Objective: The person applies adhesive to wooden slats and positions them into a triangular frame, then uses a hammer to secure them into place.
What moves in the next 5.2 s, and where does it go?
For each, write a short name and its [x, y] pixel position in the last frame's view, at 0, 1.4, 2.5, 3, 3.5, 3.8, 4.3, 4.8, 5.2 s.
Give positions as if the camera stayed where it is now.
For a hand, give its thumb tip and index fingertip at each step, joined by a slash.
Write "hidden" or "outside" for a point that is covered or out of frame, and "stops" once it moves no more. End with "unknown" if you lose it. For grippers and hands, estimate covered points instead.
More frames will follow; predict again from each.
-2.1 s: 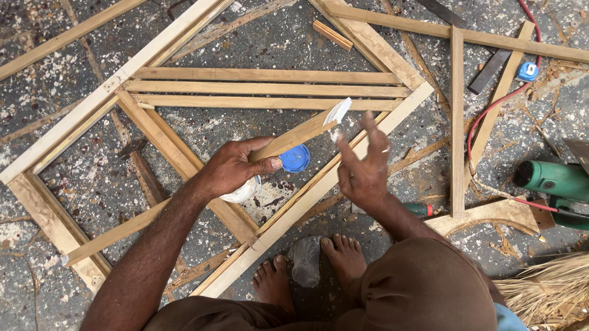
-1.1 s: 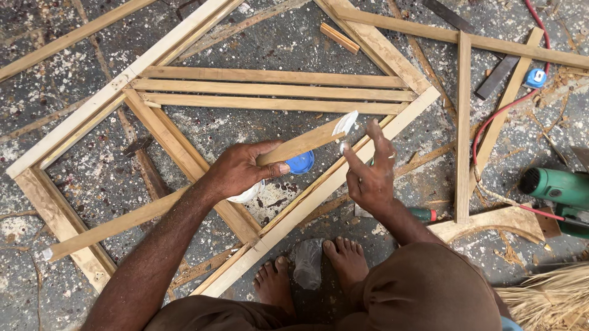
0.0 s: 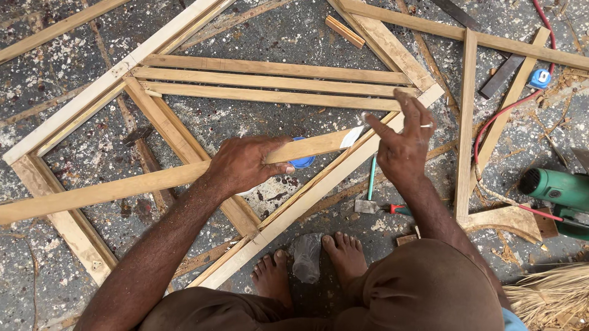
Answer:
wooden slat with angled ends: [179, 176] [195, 71] [279, 101] [271, 101] [256, 103] [255, 103] [257, 102] [255, 103] [263, 102]
left hand: [291, 173]/[289, 141] [44, 52]/[92, 40] [211, 95]/[216, 100] [203, 92]/[210, 98] [207, 101]/[210, 106] [206, 101]/[209, 106] [206, 102]/[209, 107] [208, 102]/[210, 106] [190, 133]/[191, 124]
right hand: [386, 128]/[367, 119] [311, 112]/[302, 58] [326, 115]/[320, 86] [321, 115]/[315, 88] [312, 120]/[308, 93] [312, 121]/[309, 97] [312, 120]/[309, 99] [317, 123]/[313, 104] [317, 129]/[309, 112]

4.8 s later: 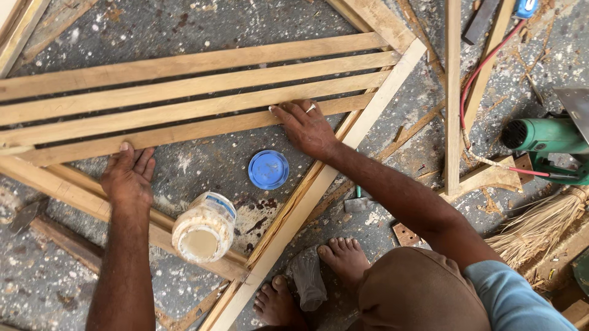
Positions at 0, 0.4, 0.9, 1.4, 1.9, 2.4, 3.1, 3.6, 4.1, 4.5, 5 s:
wooden slat with angled ends: [198, 130] [215, 143] [215, 143] [215, 143] [215, 143] [215, 143] [212, 129] stops
white glue jar: [204, 228] [204, 228] [229, 211] [203, 204] outside [164, 330] stops
small wooden spacer: hidden hidden hidden hidden [421, 137] [426, 115] [379, 87] stops
left hand: [126, 142]/[132, 142] [122, 207]/[118, 192] [245, 236]/[194, 213] [225, 247]/[165, 233] outside outside [346, 120]/[343, 96] [344, 116]/[341, 95] stops
right hand: [286, 127]/[275, 105] [295, 151]/[281, 134] [262, 246]/[225, 230] [281, 274]/[257, 267] [415, 140]/[420, 127] [418, 121]/[428, 99] [379, 85]/[379, 60] [374, 87]/[371, 72] [373, 90]/[370, 74] [379, 78]/[374, 66] [368, 89]/[368, 67]

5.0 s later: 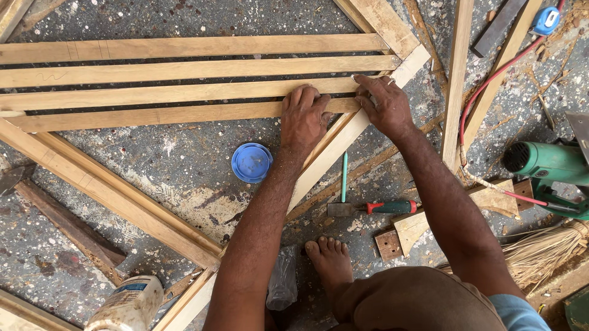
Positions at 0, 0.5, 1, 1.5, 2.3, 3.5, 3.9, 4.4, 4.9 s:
right hand: [350, 93]/[350, 69] [358, 89]/[359, 63] [378, 86]/[374, 59] [388, 103]/[367, 74] [378, 122]/[366, 112] [390, 117]/[364, 106] [388, 116]/[363, 108] [385, 113]/[369, 102] [384, 114]/[363, 108]

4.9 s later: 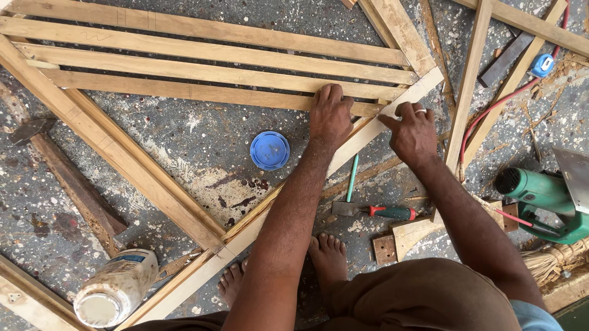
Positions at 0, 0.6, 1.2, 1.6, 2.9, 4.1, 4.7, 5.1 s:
wooden slat with angled ends: [212, 93] [210, 95] [212, 98] [213, 95] [218, 147] stops
clear plastic bag of nails: [285, 270] [285, 270] [285, 270] [285, 270] [285, 270] [247, 241] [215, 169] [221, 151]
left hand: [345, 112]/[347, 105] [346, 112]/[348, 104] [346, 111]/[348, 103] [348, 113]/[348, 103] [249, 144]/[247, 129] [229, 239]/[224, 244] [220, 186]/[214, 185] [214, 161]/[215, 163]
right hand: [398, 122]/[379, 115] [400, 134]/[379, 109] [397, 132]/[380, 114] [391, 133]/[376, 115] [376, 183]/[371, 173] [274, 233]/[260, 210] [314, 193]/[320, 166] [322, 196]/[326, 170]

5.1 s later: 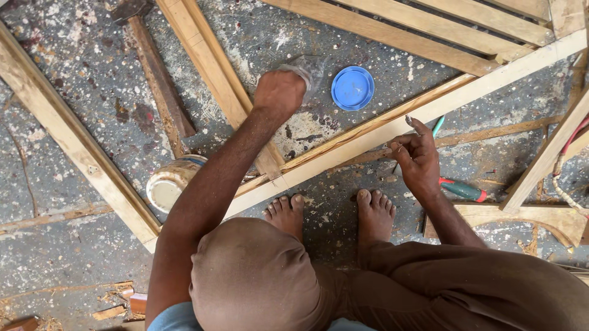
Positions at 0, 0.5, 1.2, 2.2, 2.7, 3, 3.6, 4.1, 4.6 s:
short reddish wooden block: hidden hidden hidden hidden hidden hidden [504, 129] [494, 115] [492, 103]
left hand: [294, 85]/[292, 88] [290, 89]/[288, 86] [248, 73]/[242, 68] [204, 82]/[204, 73] [247, 109]/[252, 103] [308, 167]/[312, 163] [315, 179]/[315, 179] [321, 183]/[313, 184] [318, 181]/[310, 184]
right hand: [396, 147]/[410, 120] [401, 155]/[415, 132] [436, 172]/[442, 157] [419, 154]/[419, 143] unknown

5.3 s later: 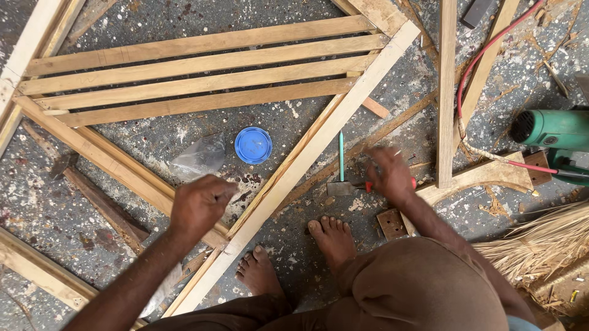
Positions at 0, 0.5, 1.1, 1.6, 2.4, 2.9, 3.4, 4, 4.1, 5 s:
chisel with green and red handle: [366, 187] [369, 192] [353, 200] [362, 210] stops
hammer with wooden handle: [98, 198] [98, 198] [98, 198] [98, 198] [94, 187] [45, 164] [401, 115] [399, 165] [402, 163] [397, 173]
left hand: [233, 189]/[235, 191] [330, 117]/[334, 105] [308, 97]/[300, 83] [226, 87]/[222, 82] [102, 196]/[99, 202] [57, 192]/[45, 198] [359, 161]/[350, 156] [341, 88]/[342, 89] [340, 94]/[341, 90] [343, 89]/[340, 81]
right hand: [368, 162]/[365, 150] [363, 197]/[357, 187] [352, 215]/[357, 197] [369, 170]/[373, 150] [324, 182]/[313, 166] [328, 185]/[321, 169] [362, 129]/[364, 115] [389, 173]/[392, 152] [392, 172]/[394, 153] [390, 182]/[390, 168]

